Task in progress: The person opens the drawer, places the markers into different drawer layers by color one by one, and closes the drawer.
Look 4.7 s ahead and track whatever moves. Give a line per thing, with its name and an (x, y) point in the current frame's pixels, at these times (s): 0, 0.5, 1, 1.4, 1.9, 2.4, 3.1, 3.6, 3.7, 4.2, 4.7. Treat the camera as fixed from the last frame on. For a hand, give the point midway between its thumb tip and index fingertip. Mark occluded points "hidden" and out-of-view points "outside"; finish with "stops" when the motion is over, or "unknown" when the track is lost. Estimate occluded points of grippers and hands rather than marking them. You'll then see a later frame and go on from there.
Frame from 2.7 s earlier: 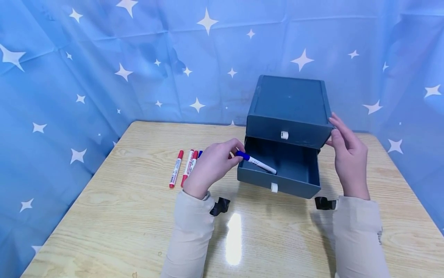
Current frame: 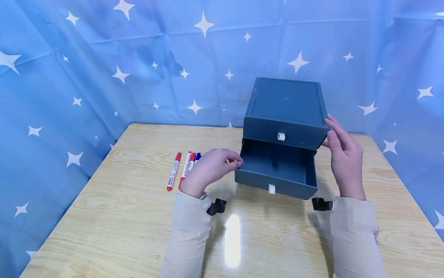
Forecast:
white marker with blue cap: hidden hidden hidden (197, 179) (197, 179) (197, 179) (204, 168) (208, 161) (210, 162) (215, 165) (217, 161)
left hand: (247, 165) (242, 155) (234, 146) (225, 144) (212, 148) (210, 151) (215, 158) (215, 162) (216, 162) (222, 167) (223, 161)

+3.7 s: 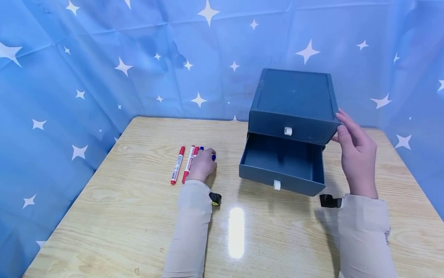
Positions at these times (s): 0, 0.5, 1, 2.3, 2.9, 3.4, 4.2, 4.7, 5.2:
white marker with blue cap: (214, 158) (219, 161) (221, 157) (221, 162) (225, 156) (228, 147) (231, 140) (235, 140) (245, 148)
left hand: (220, 157) (226, 162) (227, 156) (230, 145) (230, 143) (231, 136) (230, 129) (231, 130) (238, 140)

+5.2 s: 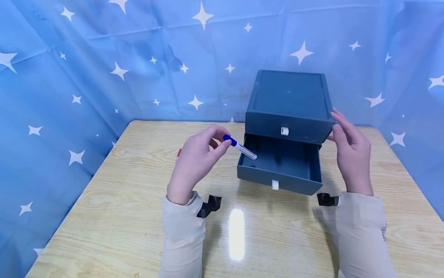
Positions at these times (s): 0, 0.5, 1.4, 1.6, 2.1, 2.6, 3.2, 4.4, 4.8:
white marker with blue cap: (240, 148) (243, 154) (249, 155) (251, 156) (258, 158) (263, 160) (266, 167) hidden hidden
left hand: (235, 141) (237, 146) (239, 149) (240, 150) (246, 152) (250, 154) (252, 158) (250, 154) (246, 150)

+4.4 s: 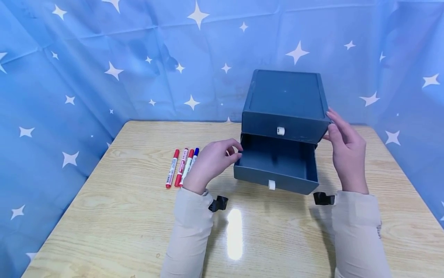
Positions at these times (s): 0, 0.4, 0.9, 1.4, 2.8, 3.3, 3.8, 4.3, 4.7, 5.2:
white marker with blue cap: (194, 161) (194, 161) hidden hidden hidden hidden (208, 173) (214, 161) (214, 163) (211, 174)
left hand: (247, 154) (243, 150) (234, 147) (232, 149) (222, 155) (216, 158) (218, 161) (221, 160) (222, 160) (225, 160)

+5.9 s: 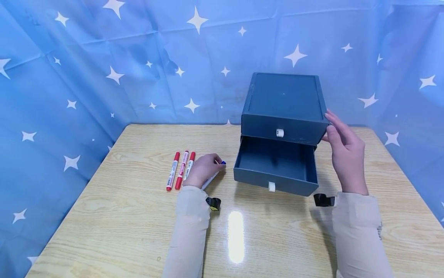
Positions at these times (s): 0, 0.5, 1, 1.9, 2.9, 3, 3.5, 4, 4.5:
white marker with blue cap: (212, 177) (214, 176) (214, 174) (217, 171) (222, 159) (222, 158) (223, 150) stops
left hand: (229, 166) (231, 165) (231, 162) (231, 156) (227, 149) (227, 148) (225, 140) (227, 138) (225, 134)

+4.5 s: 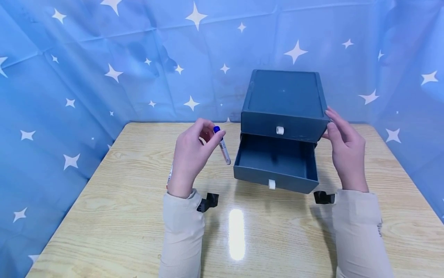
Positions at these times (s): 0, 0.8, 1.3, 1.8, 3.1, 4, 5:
white marker with blue cap: (223, 145) (227, 140) (234, 144) (238, 147) (251, 156) (264, 162) (268, 165)
left hand: (224, 132) (223, 128) (229, 134) (235, 138) (241, 145) (251, 153) (253, 157)

